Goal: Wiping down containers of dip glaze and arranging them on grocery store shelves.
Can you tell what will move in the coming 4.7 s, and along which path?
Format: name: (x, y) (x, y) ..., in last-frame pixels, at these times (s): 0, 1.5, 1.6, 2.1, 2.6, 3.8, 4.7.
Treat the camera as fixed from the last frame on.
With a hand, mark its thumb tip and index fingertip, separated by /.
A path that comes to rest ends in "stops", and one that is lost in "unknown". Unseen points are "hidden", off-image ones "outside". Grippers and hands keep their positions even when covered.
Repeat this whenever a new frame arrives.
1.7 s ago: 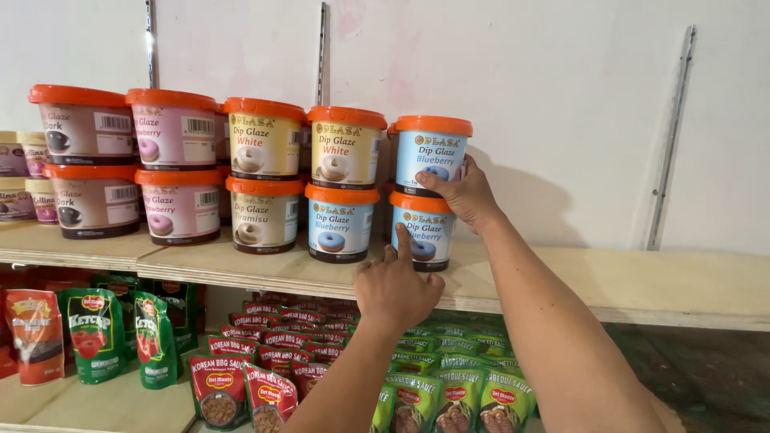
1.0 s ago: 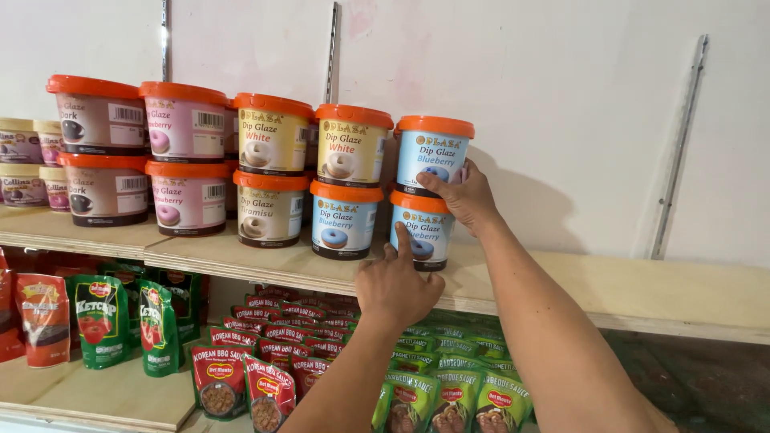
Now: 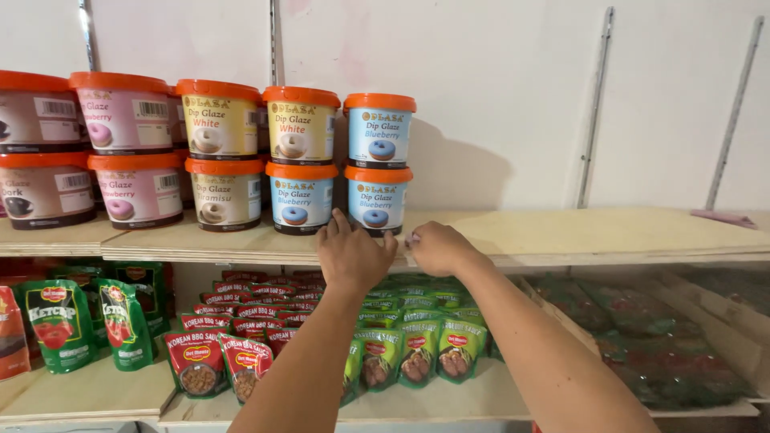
pink cleaning cloth: (411, 241) outside outside outside outside outside outside
left hand: (389, 238)/(355, 233) outside outside outside outside outside outside
right hand: (411, 244)/(419, 250) outside outside outside outside outside outside

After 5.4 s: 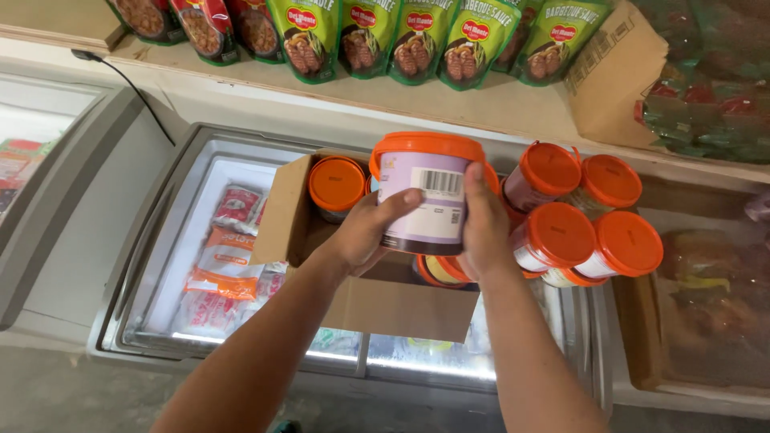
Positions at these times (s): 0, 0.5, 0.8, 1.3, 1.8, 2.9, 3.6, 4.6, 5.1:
pink cleaning cloth: (444, 196) (439, 202) (449, 193) (470, 176) (494, 154) outside outside outside outside
purple taro dip glaze tub: (425, 192) (372, 136) (415, 151) (382, 128) (453, 60) outside outside outside outside
left hand: (411, 194)/(426, 186) (408, 154)/(349, 131) (424, 212)/(352, 119) (418, 162)/(344, 108) (481, 101)/(432, 13) outside outside outside outside
right hand: (481, 168)/(446, 158) (477, 163)/(448, 149) (462, 173)/(416, 150) (448, 148)/(406, 143) (455, 143)/(505, 112) outside outside outside outside

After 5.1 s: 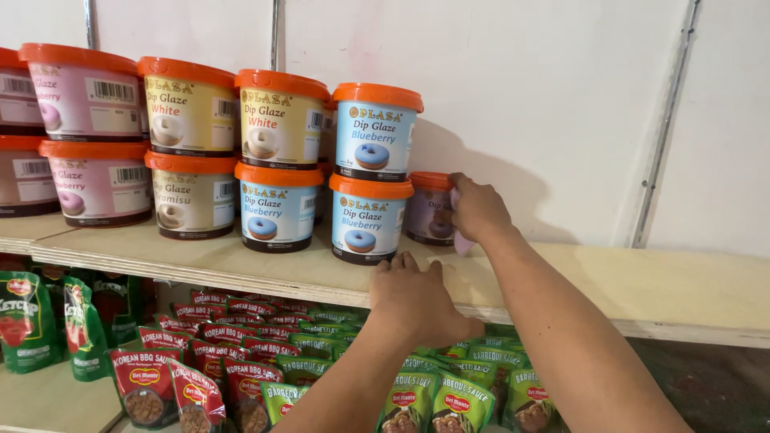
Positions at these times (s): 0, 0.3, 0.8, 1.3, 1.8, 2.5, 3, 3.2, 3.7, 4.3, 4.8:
pink cleaning cloth: (461, 233) (461, 235) (461, 236) (474, 248) (488, 261) (480, 234) (465, 240) (466, 237) (470, 240) (472, 293) (475, 380)
left hand: (473, 333)/(427, 261) (473, 332)/(427, 260) (472, 332)/(427, 260) (473, 327)/(429, 260) (483, 327)/(442, 268) (475, 322)/(440, 283) (458, 319)/(435, 277) (461, 318)/(434, 277) (460, 319)/(432, 283) (457, 318)/(428, 278) (441, 388)/(446, 344)
right hand: (447, 216)/(455, 178) (440, 215)/(453, 177) (444, 218)/(454, 177) (450, 254)/(475, 251) (487, 273)/(500, 283) (457, 207)/(479, 164) (433, 206)/(456, 180) (433, 204)/(456, 179) (441, 204)/(465, 177) (457, 251)/(474, 256) (481, 387)/(467, 346)

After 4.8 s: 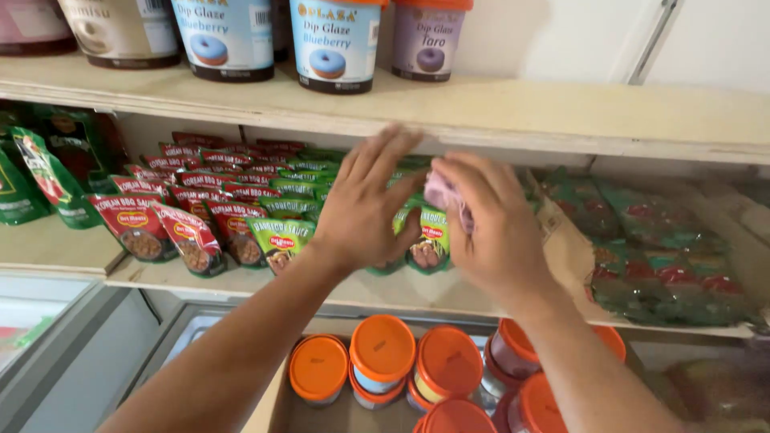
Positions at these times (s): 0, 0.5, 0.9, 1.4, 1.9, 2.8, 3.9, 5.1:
pink cleaning cloth: (445, 196) (417, 411) (418, 409) (442, 405) outside hidden (371, 425) (398, 432)
yellow dip glaze tub: (458, 421) (458, 421) (458, 421) outside outside outside hidden hidden
left hand: (414, 213)/(420, 171) outside/(382, 420) outside outside/(443, 418) outside/(378, 403) outside/(322, 417) outside/(351, 419) outside/(354, 412)
right hand: (450, 203)/(440, 163) (416, 411)/(413, 391) (418, 408)/(415, 389) (448, 404)/(445, 389) (453, 429)/(446, 425) outside/(446, 389) outside/(382, 403) outside/(392, 412)

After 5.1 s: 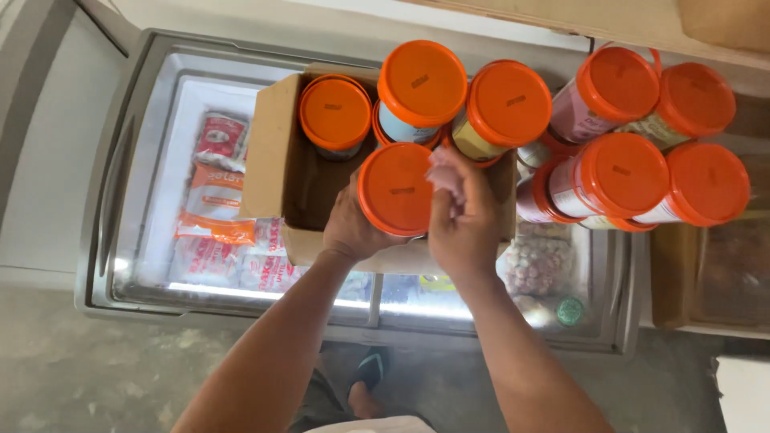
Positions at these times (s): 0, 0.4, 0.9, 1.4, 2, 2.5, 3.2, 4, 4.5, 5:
pink cleaning cloth: (446, 177) (385, 176) (383, 167) (434, 181) (430, 233) (416, 255) (556, 196) (595, 201) (527, 253) (480, 291)
purple taro dip glaze tub: (398, 192) (410, 186) (406, 184) (402, 193) (398, 194) (392, 168) (471, 238) (494, 229) (535, 184) (503, 203)
left hand: (414, 227)/(385, 160) (393, 209)/(384, 169) (396, 214)/(384, 170) (412, 235)/(384, 167) (411, 232)/(383, 165) (416, 206)/(369, 148) (450, 267)/(479, 200) (491, 286)/(503, 187) (566, 260)/(509, 137) (529, 337)/(550, 137)
right hand: (439, 187)/(440, 155) (371, 216)/(370, 186) (383, 175)/(397, 149) (444, 195)/(437, 180) (451, 199)/(436, 178) (466, 233)/(462, 198) (543, 143)/(514, 142) (601, 180)/(520, 149) (573, 205)/(520, 161) (509, 189)/(473, 184)

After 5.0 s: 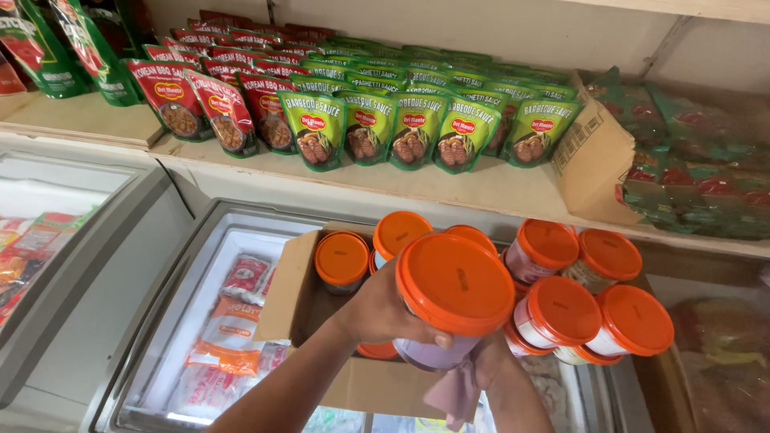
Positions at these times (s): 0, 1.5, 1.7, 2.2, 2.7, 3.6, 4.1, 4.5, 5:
pink cleaning cloth: (456, 391) (414, 324) (446, 344) (531, 222) (647, 36) (639, 2) outside outside outside
purple taro dip glaze tub: (450, 298) (393, 255) (411, 259) (452, 225) (547, 31) outside outside outside outside
left hand: (447, 352)/(453, 248) (420, 268)/(388, 241) (405, 242)/(407, 220) (387, 152)/(472, 156) outside outside outside outside outside
right hand: (466, 301)/(443, 300) (430, 325)/(449, 283) (480, 305)/(488, 268) (462, 308)/(573, 143) (547, 152)/outside outside outside outside outside

